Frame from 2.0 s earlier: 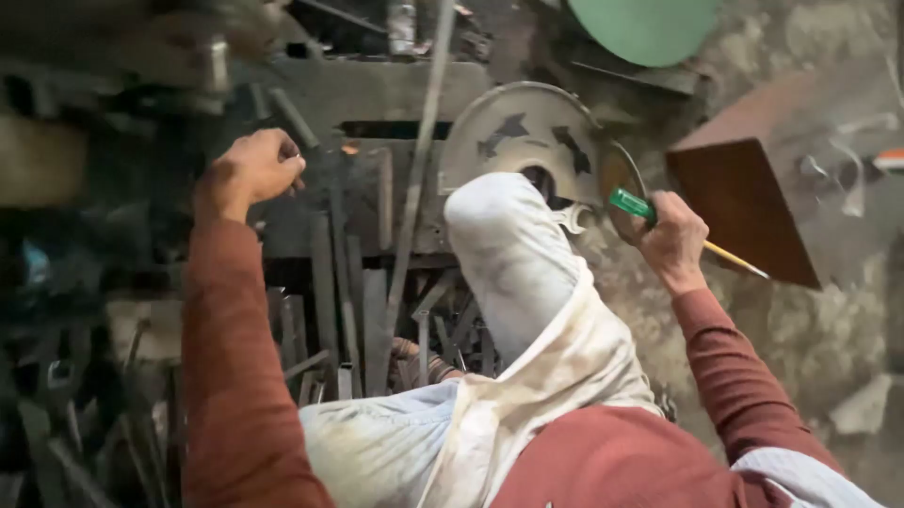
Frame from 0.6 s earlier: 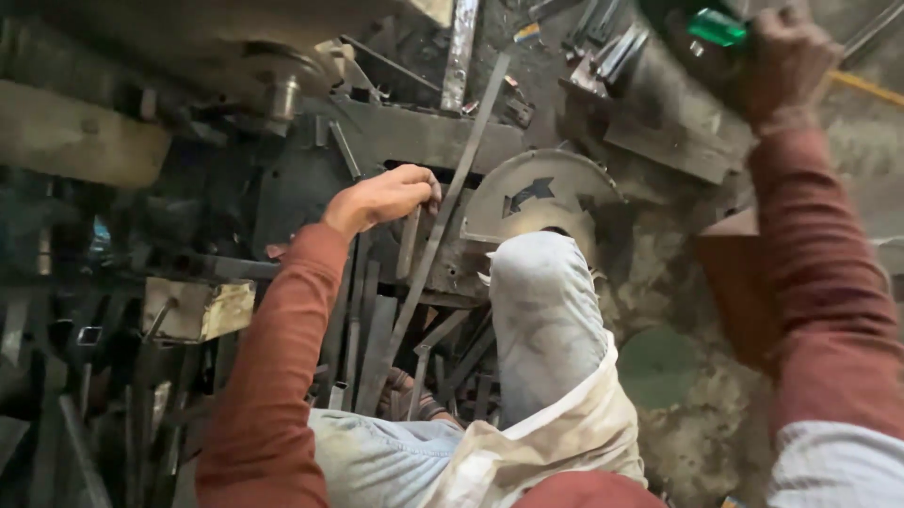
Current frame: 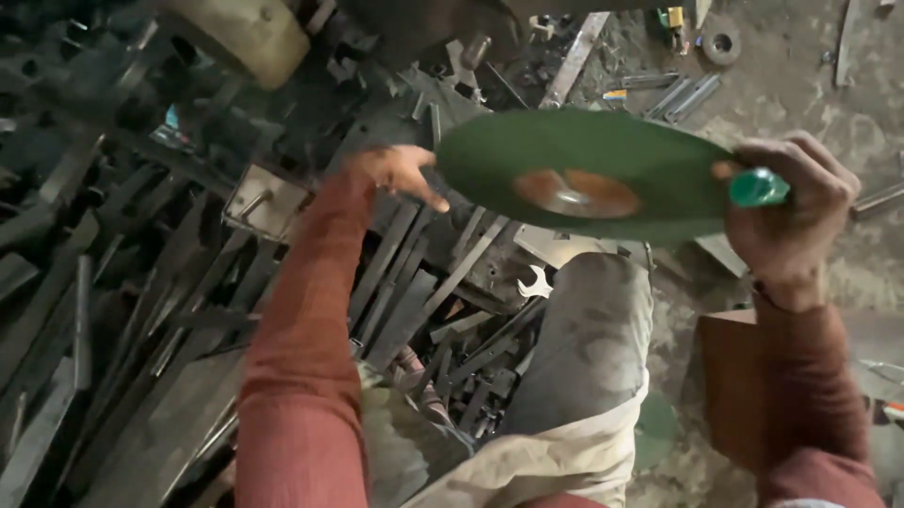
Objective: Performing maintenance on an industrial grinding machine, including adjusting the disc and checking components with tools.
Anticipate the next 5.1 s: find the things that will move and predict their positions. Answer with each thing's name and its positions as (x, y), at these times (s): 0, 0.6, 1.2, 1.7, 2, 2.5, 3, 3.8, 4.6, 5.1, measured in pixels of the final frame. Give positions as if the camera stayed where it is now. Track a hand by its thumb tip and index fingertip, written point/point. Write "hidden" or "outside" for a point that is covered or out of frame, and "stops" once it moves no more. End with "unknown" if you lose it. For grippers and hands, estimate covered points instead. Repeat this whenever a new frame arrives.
large green cutting disc with orange label: (582, 181) (458, 29) (465, 17) (465, 20) (470, 20) (477, 21) (471, 16) (490, 69) stops
green-handled screwdriver: (760, 188) (635, 47) (638, 55) (639, 55) (648, 55) (669, 64) (672, 63) (706, 109) (665, 234) (732, 305)
left hand: (439, 207)/(433, 160) (334, 13)/outside (375, 11)/(320, 9) (416, 29)/(375, 22) (411, 19)/(370, 13) (431, 34)/(374, 19) (427, 32)/(378, 21) (429, 186)/(432, 169) (599, 239)/(624, 169) (554, 212)/(557, 179)
right hand: (719, 159)/(739, 153) (613, 10)/(625, 2) (624, 12)/(634, 15) (626, 8)/(642, 24) (633, 13)/(646, 14) (640, 32)/(658, 40) (635, 37)/(658, 39) (680, 100)/(694, 89) (613, 236)/(613, 233) (690, 306)/(695, 306)

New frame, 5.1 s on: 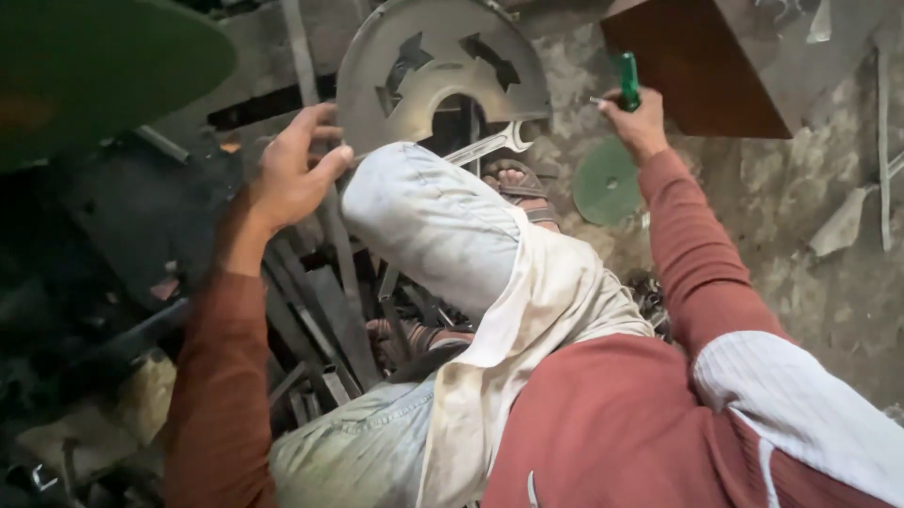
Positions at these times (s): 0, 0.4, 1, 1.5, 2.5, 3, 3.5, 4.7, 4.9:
green-handled screwdriver: (629, 85) (779, 38) (782, 109) (633, 127) (649, 167) stops
open-ended steel wrench: (483, 147) (483, 147) (483, 147) (483, 147) (483, 147) (428, 134) (572, 100) (585, 153) (592, 159)
semicircular metal guard cover with arrows: (444, 71) (444, 71) (444, 71) (444, 71) (444, 71) (444, 71) (444, 71) (460, 56) (465, 27)
left hand: (349, 153)/(334, 106) (351, 160)/(333, 121) (347, 159)/(329, 124) (348, 165)/(329, 128) (354, 180)/(340, 151) (334, 188)/(319, 158) (357, 192)/(347, 167) (384, 124)/(367, 118) (382, 5)/(366, 15)
right hand: (601, 104)/(607, 100) (759, 25)/(755, 35) (811, 43)/(834, 57) (625, 123)/(638, 122) (518, 163)/(542, 121) (463, 140)/(458, 120) (566, 26)/(566, 22) (572, 155)/(583, 144) (577, 157)/(589, 147)

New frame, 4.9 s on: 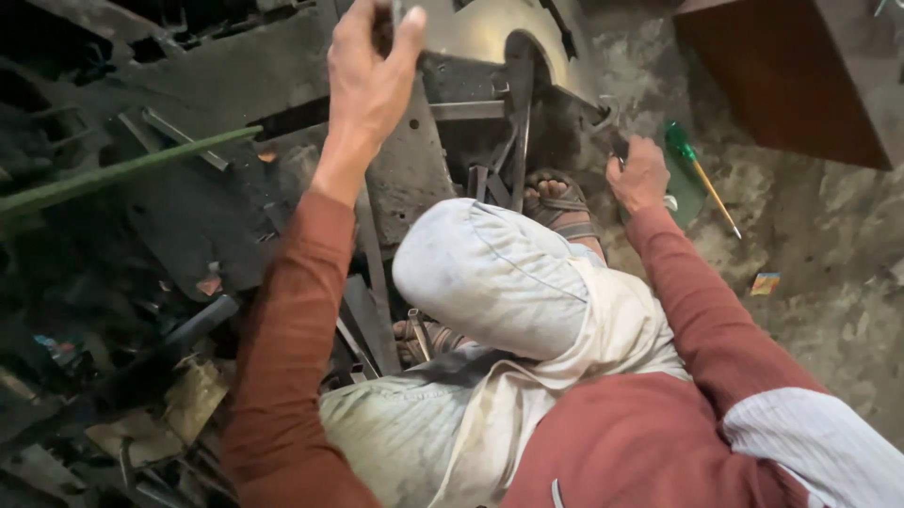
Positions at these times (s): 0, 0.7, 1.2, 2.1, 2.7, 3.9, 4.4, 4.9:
open-ended steel wrench: (627, 155) (613, 177) hidden hidden hidden hidden hidden hidden
semicircular metal guard cover with arrows: (501, 25) (450, 37) (144, 368) stops
round metal flange washer: hidden hidden hidden (268, 275) outside outside outside outside
left hand: (414, 14)/(395, 22) (390, 153)/(368, 139) (391, 242)/(377, 235) (376, 240)/(350, 209) (171, 255)/(169, 181) (85, 126)/outside (94, 105)/outside (105, 89)/outside
right hand: (612, 156)/(626, 146) (610, 152)/(632, 139) (468, 5)/outside (480, 182)/(365, 105) (212, 184)/(212, 146) (240, 222)/(202, 131) (245, 235)/(216, 180) (311, 232)/(280, 193)

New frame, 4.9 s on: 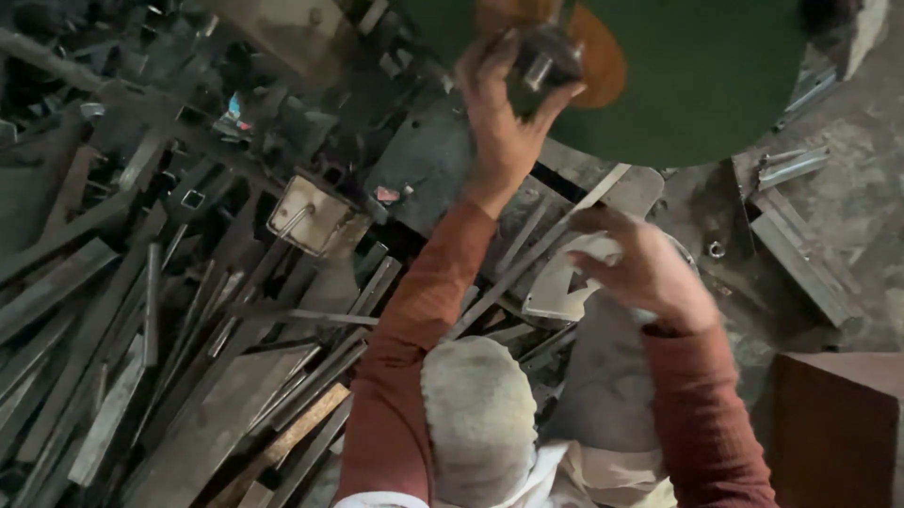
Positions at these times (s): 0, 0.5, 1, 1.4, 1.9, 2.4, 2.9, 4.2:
round metal flange washer: (544, 61) (496, 61) (490, 63) (508, 50) stops
steel hex nut: (715, 250) (714, 246) (714, 242) (700, 211) (578, 164) (492, 102) (495, 58) (507, 61)
left hand: (578, 88)/(515, 42) (572, 75)/(506, 28) (572, 75)/(499, 21) (559, 98)/(531, 69) (567, 198)/(578, 142) (509, 113)/(491, 85) (518, 66)/(488, 32) (521, 76)/(508, 41)
right hand: (572, 257)/(576, 219) (687, 237)/(710, 216) (704, 246)/(709, 236) (689, 224)/(716, 204) (574, 192)/(631, 127) (491, 224)/(481, 197) (470, 251)/(462, 215) (493, 224)/(490, 195)

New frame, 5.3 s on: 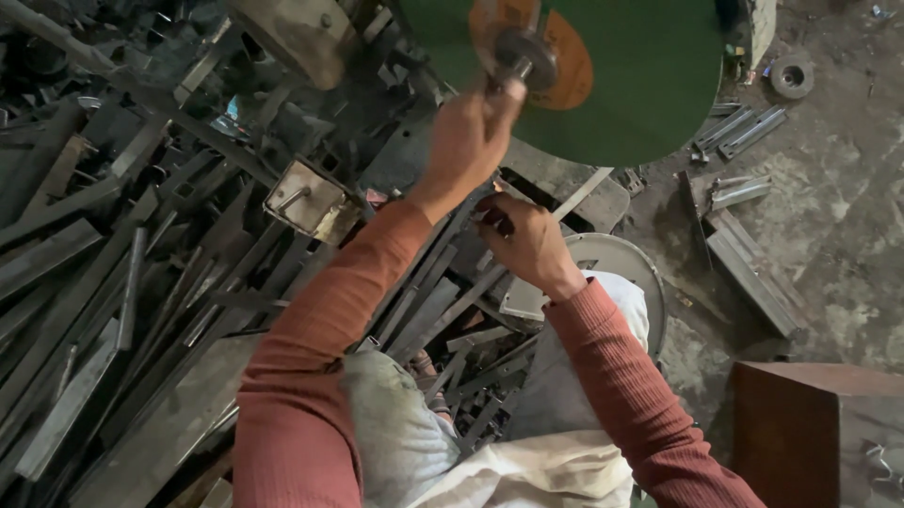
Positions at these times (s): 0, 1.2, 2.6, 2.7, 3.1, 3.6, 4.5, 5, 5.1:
left hand: (518, 98)/(502, 89) (527, 94)/(495, 71) (528, 92)/(488, 64) (485, 69)/(506, 117) (510, 82)/(481, 65) (529, 88)/(491, 53) (542, 112)/(482, 52) (517, 94)/(495, 78) (519, 98)/(496, 80)
right hand: (482, 231)/(481, 213) (473, 238)/(470, 214) (474, 247)/(465, 219) (470, 246)/(463, 217) (467, 249)/(465, 223) (464, 252)/(462, 219) stops

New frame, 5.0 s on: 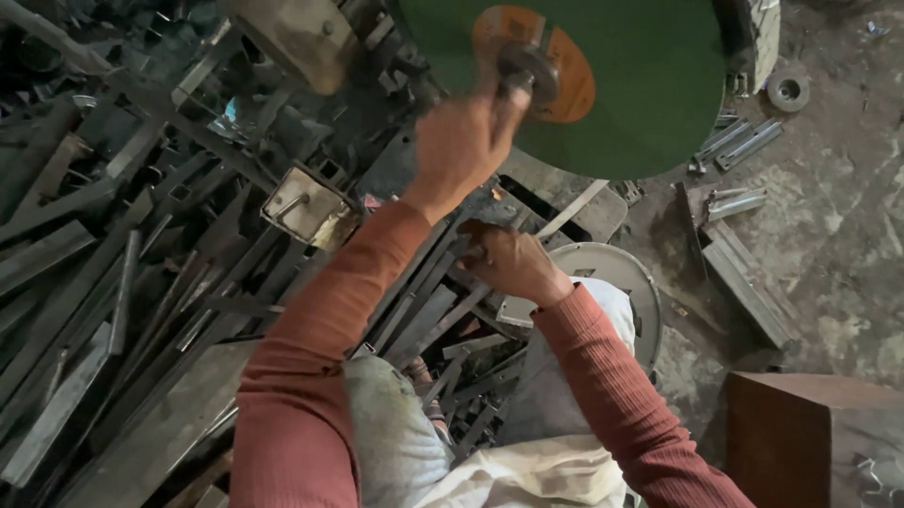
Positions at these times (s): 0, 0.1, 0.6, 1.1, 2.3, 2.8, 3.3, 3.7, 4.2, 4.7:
steel hex nut: (516, 86) (516, 85) (521, 86) (519, 83) (522, 91) (525, 64) (529, 75) stops
left hand: (524, 106)/(502, 90) (526, 110)/(503, 92) (530, 105)/(495, 64) (511, 91)/(495, 107) (540, 104)/(502, 77) (539, 81)/(518, 60) (545, 79)/(518, 51) (543, 77)/(503, 32) (551, 85)/(532, 86) (541, 73)/(527, 94)
right hand: (464, 264)/(461, 231) (465, 264)/(460, 230) (464, 267)/(461, 229) (465, 267)/(462, 229) (464, 270)/(460, 233) (456, 297)/(449, 256) (454, 300)/(446, 261) (453, 301)/(445, 265) (451, 299)/(444, 264) (560, 197)/(586, 187)

